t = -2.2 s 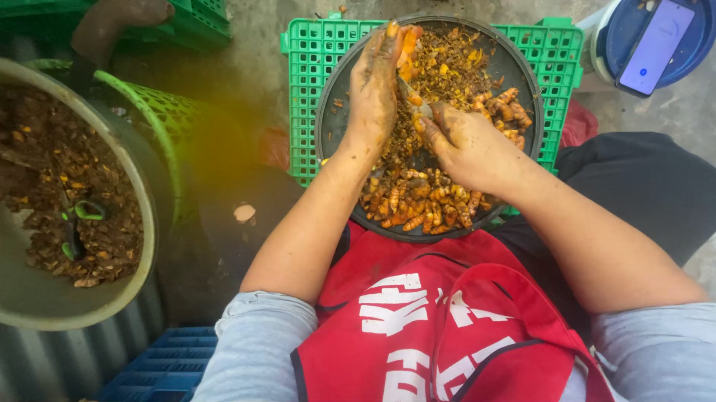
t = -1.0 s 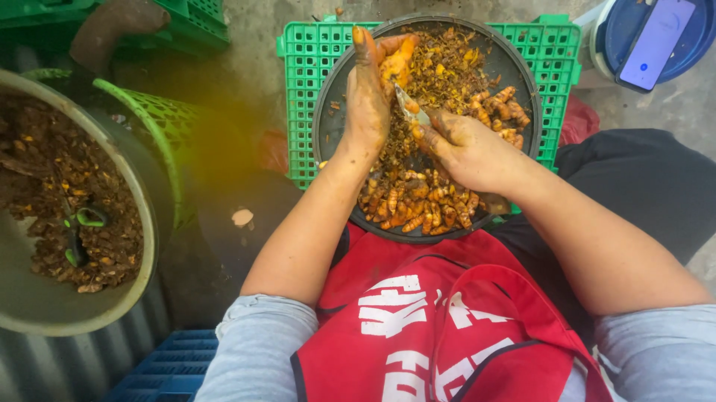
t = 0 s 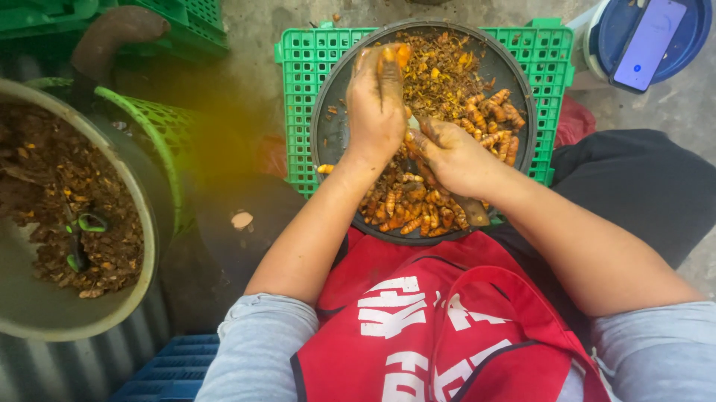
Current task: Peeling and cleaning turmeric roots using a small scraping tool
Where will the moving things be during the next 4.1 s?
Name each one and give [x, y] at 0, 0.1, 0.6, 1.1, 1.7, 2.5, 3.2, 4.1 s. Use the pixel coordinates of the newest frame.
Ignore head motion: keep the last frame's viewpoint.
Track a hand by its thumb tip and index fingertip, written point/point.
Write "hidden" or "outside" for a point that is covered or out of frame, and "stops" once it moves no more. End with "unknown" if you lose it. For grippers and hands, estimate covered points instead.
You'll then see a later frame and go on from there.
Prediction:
small knife with wooden handle: [415, 126] [416, 125] [412, 117] [413, 85] [419, 111] [426, 90] [406, 96] [402, 105]
knobby orange turmeric root: [401, 58] [400, 59] [397, 55] [392, 77] [399, 73] [393, 68] [404, 75] [391, 81]
left hand: [391, 57]/[408, 51] [394, 60]/[405, 51] [383, 52]/[397, 39] [362, 51]/[412, 45] [418, 67]/[420, 74] [361, 44]/[402, 37] [357, 44]/[406, 56] [362, 54]/[388, 51]
right hand: [406, 129]/[418, 155] [411, 130]/[419, 150] [404, 123]/[401, 136] [418, 106]/[422, 108] [416, 126]/[422, 115] [418, 109]/[445, 115] [396, 118]/[422, 95] [408, 122]/[415, 111]

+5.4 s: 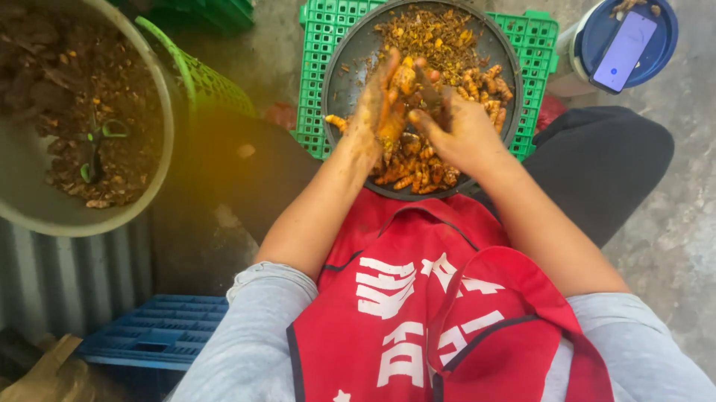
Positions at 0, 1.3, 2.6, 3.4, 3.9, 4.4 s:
small knife with wooden handle: [432, 96] [432, 67] [417, 82] [417, 77] [411, 85] [409, 90]
left hand: [395, 53]/[417, 60] [382, 38]/[421, 57] [390, 41]/[426, 60] [389, 50]/[410, 37] [384, 54]/[411, 46] [387, 54]/[413, 50]
right hand: [416, 117]/[421, 104] [409, 83]/[411, 59] [407, 91]/[429, 99] [412, 85]/[405, 66] [407, 97]/[402, 73] [406, 105]/[403, 95]

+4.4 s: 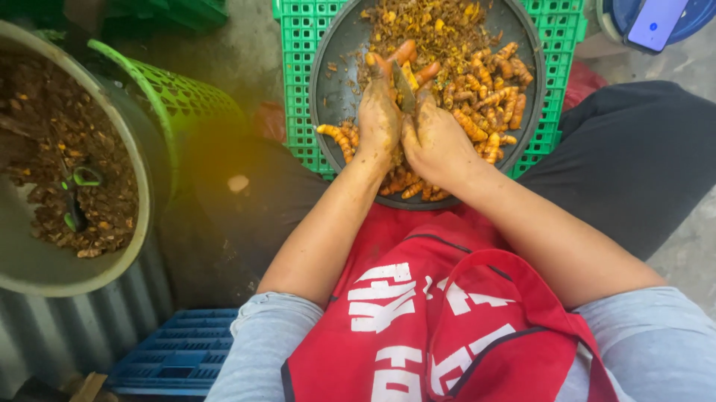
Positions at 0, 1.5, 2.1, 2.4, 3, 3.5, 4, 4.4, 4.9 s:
small knife with wooden handle: [407, 96] [407, 101] [404, 102] [414, 101] [443, 63] [417, 80] [402, 92] [402, 92] [414, 71]
knobby orange turmeric root: [408, 79] [396, 90] [400, 84] [394, 77] [416, 77] [397, 81] [399, 75] stops
left hand: [376, 58]/[408, 44] [368, 58]/[414, 57] [361, 49]/[415, 53] [345, 45]/[408, 34] [397, 46]/[437, 59] [364, 46]/[421, 59] [359, 47]/[414, 55] [364, 52]/[409, 60] [354, 45]/[410, 51]
right hand: [406, 115]/[401, 101] [406, 117]/[406, 109] [403, 118]/[393, 103] [406, 110]/[401, 113] [424, 75]/[412, 62] [418, 93]/[432, 93] [404, 104]/[406, 97] [403, 109]/[413, 79] [418, 91]/[417, 84]

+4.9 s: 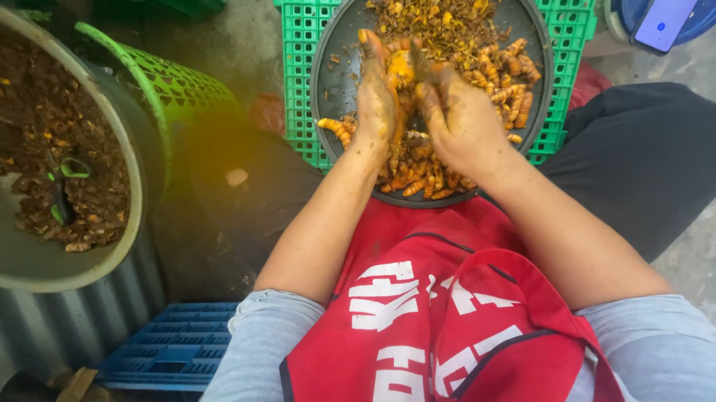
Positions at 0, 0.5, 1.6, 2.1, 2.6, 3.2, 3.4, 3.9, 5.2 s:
small knife with wooden handle: [422, 67] [414, 85] [440, 83] [422, 76] [410, 89] [432, 81] [430, 87] [429, 82] [425, 79]
left hand: [360, 39]/[417, 46] [372, 46]/[418, 54] [372, 37]/[416, 54] [355, 37]/[419, 56] [353, 44]/[409, 61] [394, 36]/[440, 43] [373, 24]/[429, 52] [362, 48]/[416, 49] [361, 41]/[413, 46]
right hand: [426, 89]/[424, 80] [414, 102]/[423, 93] [434, 90]/[432, 114] [421, 94]/[440, 62] [405, 103]/[414, 88] [423, 94]/[427, 60] [418, 102]/[426, 84] [406, 98]/[429, 61] [404, 97]/[428, 60]

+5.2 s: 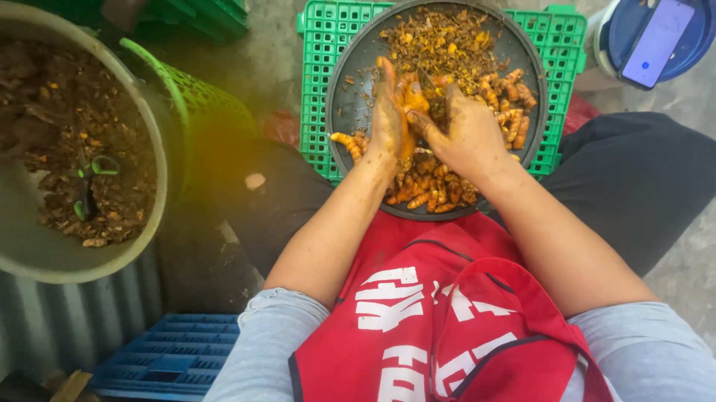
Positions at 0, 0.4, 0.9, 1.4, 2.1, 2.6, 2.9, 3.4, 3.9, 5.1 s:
small knife with wooden handle: [434, 98] [418, 105] [433, 96] [420, 107] [425, 118] [420, 118] [431, 99] [413, 121] [431, 107] [429, 112]
left hand: [378, 62]/[424, 70] [383, 71]/[421, 86] [370, 56]/[416, 74] [378, 74]/[387, 70] [399, 66]/[407, 65] [382, 54]/[420, 78] [371, 54]/[413, 73] [368, 62]/[411, 87] [367, 54]/[422, 79] [385, 78]/[426, 95]
right hand: [414, 113]/[437, 82] [422, 114]/[436, 108] [438, 114]/[446, 110] [425, 124]/[436, 98] [419, 137]/[436, 136] [412, 131]/[403, 135] [430, 115]/[432, 107] [414, 137]/[426, 142] [426, 118]/[433, 110] [406, 107]/[417, 130]

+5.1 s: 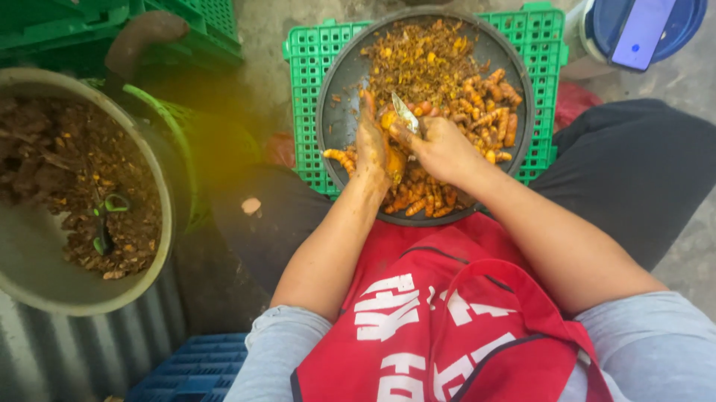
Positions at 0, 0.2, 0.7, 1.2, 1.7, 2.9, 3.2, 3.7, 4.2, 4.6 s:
small knife with wooden handle: [409, 121] [399, 129] [412, 115] [397, 127] [423, 103] [396, 117] [405, 107] [395, 116] [405, 109] [425, 137]
knobby orange turmeric root: [393, 121] [399, 116] [389, 113] [390, 113] [386, 100] [387, 96] [391, 108] [389, 107] [394, 109] [398, 112]
left hand: [365, 92]/[408, 104] [364, 84]/[415, 97] [353, 83]/[408, 86] [353, 88]/[397, 100] [370, 88]/[395, 68] [396, 117]/[375, 61] [406, 116]/[355, 64] [400, 121]/[361, 60] [405, 122]/[361, 70] [406, 137]/[385, 96]
right hand: [385, 118]/[401, 139] [383, 135]/[402, 157] [395, 125]/[412, 102] [389, 132]/[405, 130] [413, 112]/[417, 64] [404, 127]/[395, 87] [408, 113]/[398, 86] [404, 122]/[393, 88] [407, 116]/[400, 92] [408, 111]/[403, 115]

